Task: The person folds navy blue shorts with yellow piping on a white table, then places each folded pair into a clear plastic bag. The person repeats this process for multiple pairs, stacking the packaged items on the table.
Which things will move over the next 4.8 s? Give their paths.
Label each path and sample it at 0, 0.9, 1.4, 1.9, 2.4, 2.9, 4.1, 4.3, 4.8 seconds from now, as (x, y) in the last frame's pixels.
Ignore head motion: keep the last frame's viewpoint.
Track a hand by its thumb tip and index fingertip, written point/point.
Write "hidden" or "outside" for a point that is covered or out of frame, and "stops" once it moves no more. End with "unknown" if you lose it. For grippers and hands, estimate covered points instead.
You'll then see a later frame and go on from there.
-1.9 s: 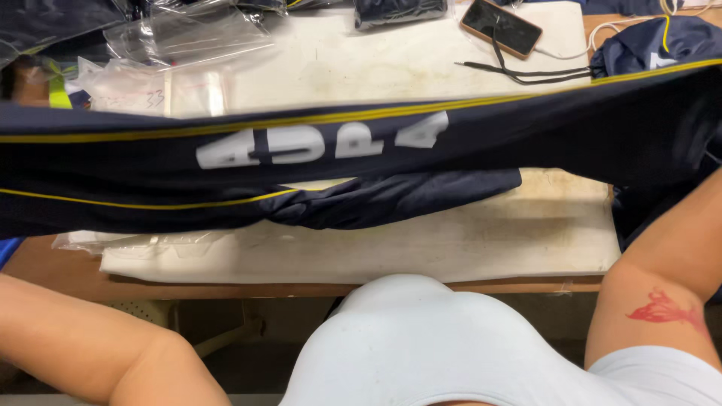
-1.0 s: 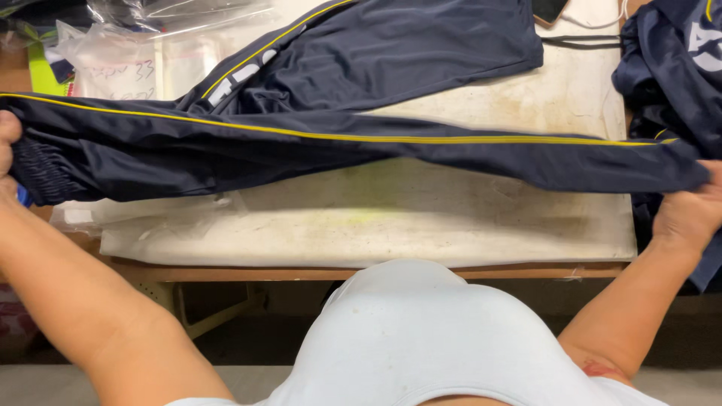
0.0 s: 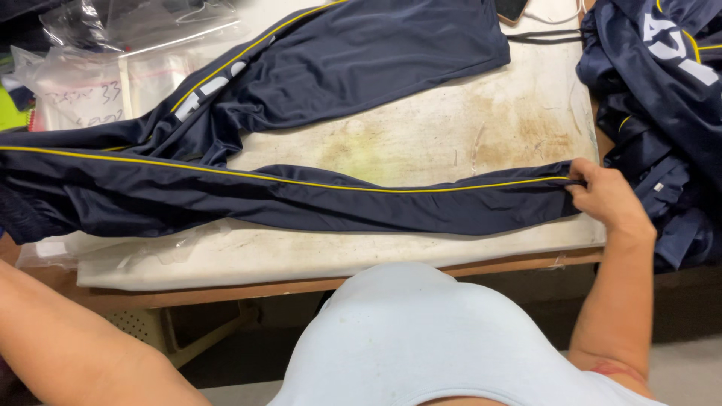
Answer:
navy track pants with yellow piping: (276, 158) (305, 117) (278, 129) (297, 115) (346, 185) (309, 63) (347, 139) (348, 138) (361, 178)
left hand: (36, 193)/(15, 176) (34, 194)/(13, 179) (35, 184)/outside outside (74, 161)/(72, 143) (42, 186)/(31, 161) (284, 211)/(293, 194) (281, 195)/(297, 188) (116, 196)/(74, 180)
right hand: (572, 186)/(573, 176) (513, 21)/(510, 3) (473, 24)/(470, 10) (578, 18)/(583, 7) (594, 78)/(597, 82) (596, 120)/(592, 105) (590, 172)/(620, 173) (589, 172)/(609, 172) (542, 168)/(556, 160)

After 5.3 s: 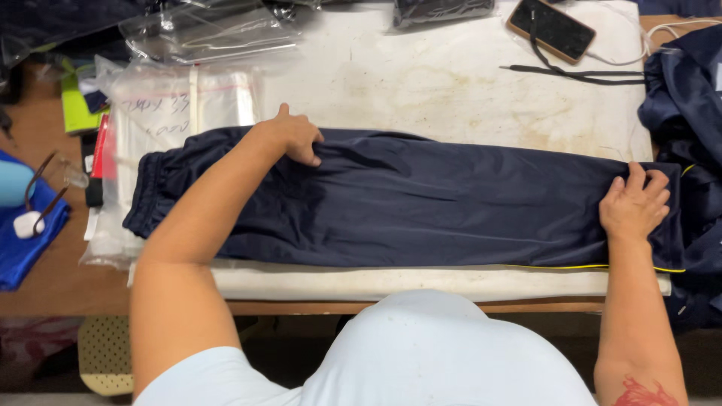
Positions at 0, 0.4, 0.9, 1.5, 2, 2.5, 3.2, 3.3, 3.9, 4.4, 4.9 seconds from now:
navy track pants with yellow piping: (400, 203) (411, 208) (394, 191) (392, 189) (380, 181) (378, 178) (388, 175) (378, 180) (396, 183) (385, 187) (370, 168)
left hand: (315, 164)/(320, 144) (303, 168)/(322, 170) (289, 125)/(294, 107) (268, 124)/(265, 102) (276, 108)/(273, 88) (283, 101)/(287, 92) (132, 153)/(114, 158) (111, 150)/(90, 150) (177, 153)/(178, 130) (169, 150)/(163, 117) (280, 157)/(304, 143)
right hand: (619, 185)/(633, 174) (632, 187)/(648, 168) (643, 179)/(651, 168) (688, 208)/(691, 197) (631, 154)/(646, 153) (637, 167)/(650, 165) (612, 146)/(621, 148) (611, 148)/(622, 148) (347, 123)/(350, 94) (338, 192)/(325, 186) (628, 148)/(621, 132)

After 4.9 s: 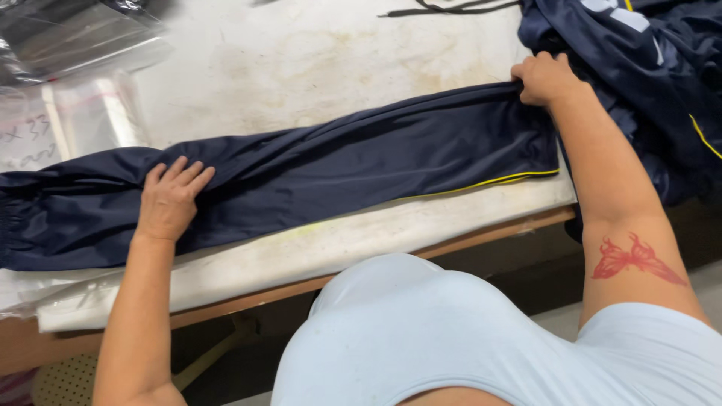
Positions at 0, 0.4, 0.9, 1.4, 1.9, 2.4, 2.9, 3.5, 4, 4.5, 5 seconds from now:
navy track pants with yellow piping: (288, 175) (289, 181) (287, 182) (291, 188) (264, 194) (260, 196) (238, 204) (185, 236) (140, 230) (244, 204) (305, 182)
left hand: (185, 189)/(207, 168) (181, 209)/(196, 169) (482, 162)/(482, 124) (481, 174)/(491, 130) (444, 195)/(449, 182) (450, 190)/(444, 139) (436, 205)/(435, 137) (371, 165)/(373, 158) (6, 249)/(3, 227) (119, 209)/(114, 226) (205, 165)/(201, 165)
right hand: (526, 92)/(517, 78) (537, 117)/(534, 119) (522, 119)/(553, 106) (531, 119)/(552, 112) (432, 146)/(447, 130) (460, 146)/(476, 118) (463, 146)/(479, 129) (389, 122)/(389, 126) (255, 171)/(270, 174) (335, 167)/(342, 149) (363, 170)/(364, 138)

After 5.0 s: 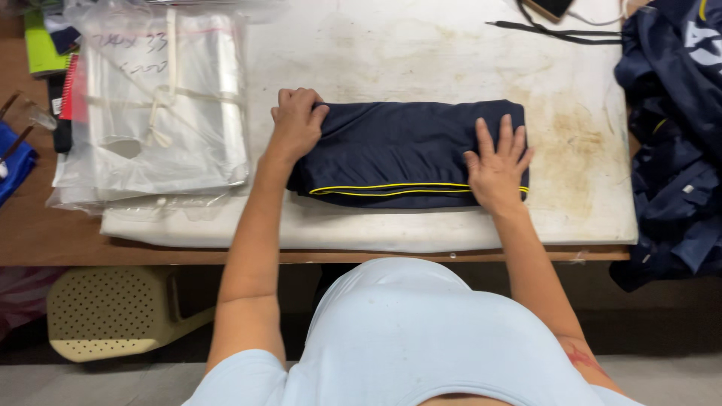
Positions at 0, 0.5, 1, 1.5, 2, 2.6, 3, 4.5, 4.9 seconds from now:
navy track pants with yellow piping: (408, 152) (401, 151) (397, 158) (393, 152) (389, 159) (394, 155) (396, 160) (347, 147) (371, 141)
left hand: (324, 108)/(319, 107) (348, 143)/(340, 117) (295, 110)/(291, 110) (279, 99)/(282, 103) (316, 186)/(314, 185) (361, 171)/(357, 143) (404, 173)/(405, 137) (312, 159)/(300, 139) (347, 213)/(372, 178)
right hand: (466, 158)/(479, 126) (446, 140)/(453, 107) (467, 139)/(477, 111) (469, 138)/(479, 110) (402, 163)/(400, 139) (408, 112)/(431, 91) (504, 132)/(499, 128) (318, 105)/(319, 83) (442, 201)/(418, 164)

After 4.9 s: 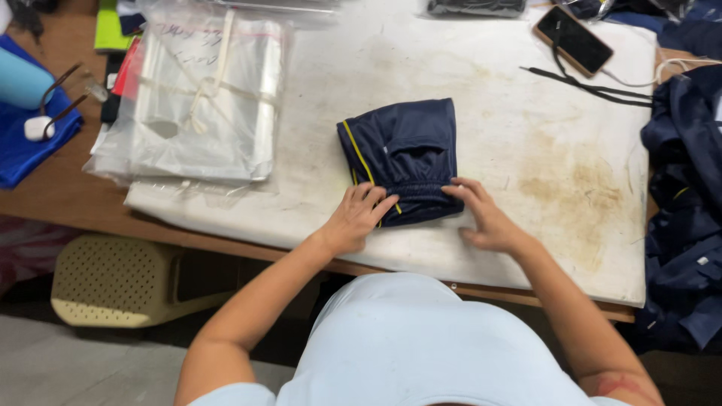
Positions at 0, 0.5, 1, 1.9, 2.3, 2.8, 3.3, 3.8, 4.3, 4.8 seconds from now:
navy track pants with yellow piping: (403, 158) (407, 154) (392, 144) (401, 162) (397, 145) (392, 155) (373, 154) (374, 154) (376, 159) (379, 166)
left hand: (365, 223)/(397, 194) (369, 173)/(372, 166) (373, 200)/(372, 169) (385, 217)/(392, 202) (355, 157)/(361, 125) (336, 167)/(334, 122) (327, 143)/(323, 151) (337, 106)/(325, 102) (338, 116)/(317, 105) (334, 111)/(326, 113)
right hand: (460, 229)/(444, 189) (456, 158)/(463, 157) (408, 185)/(394, 175) (433, 150)/(441, 128) (407, 181)/(418, 190) (411, 203)/(422, 202) (410, 132)/(419, 137) (395, 115)/(409, 105) (387, 120)/(399, 91) (386, 116)/(396, 114)

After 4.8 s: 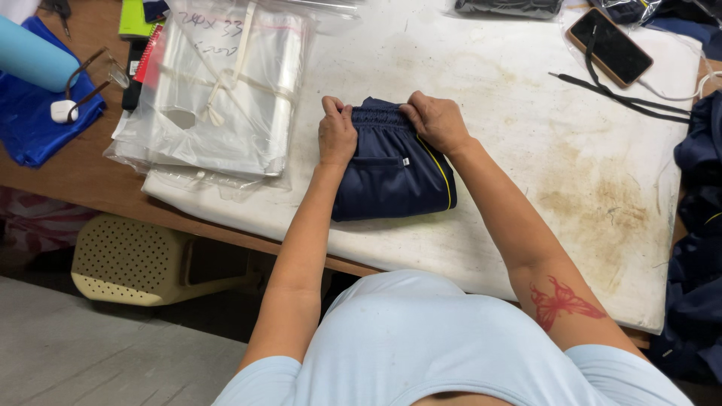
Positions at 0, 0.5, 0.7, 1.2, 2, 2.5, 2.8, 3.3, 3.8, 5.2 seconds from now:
navy track pants with yellow piping: (391, 161) (386, 165) (386, 167) (388, 170) (386, 172) (392, 169) (391, 164) (383, 157) (377, 160) (436, 233)
left hand: (349, 103)/(341, 105) (373, 134)/(371, 106) (367, 146)/(367, 109) (369, 151)/(367, 120) (364, 97)/(364, 103) (361, 123)/(364, 105) (348, 118)/(347, 106) (348, 134)/(331, 127) (340, 112)/(339, 94) (245, 41)/outside
right hand: (402, 111)/(411, 108) (399, 134)/(417, 94) (400, 135)/(416, 101) (433, 125)/(425, 115) (399, 171)/(408, 150) (414, 137)/(421, 125) (406, 118)/(418, 113) (395, 103)/(416, 88) (393, 115)/(390, 93) (458, 242)/(484, 218)

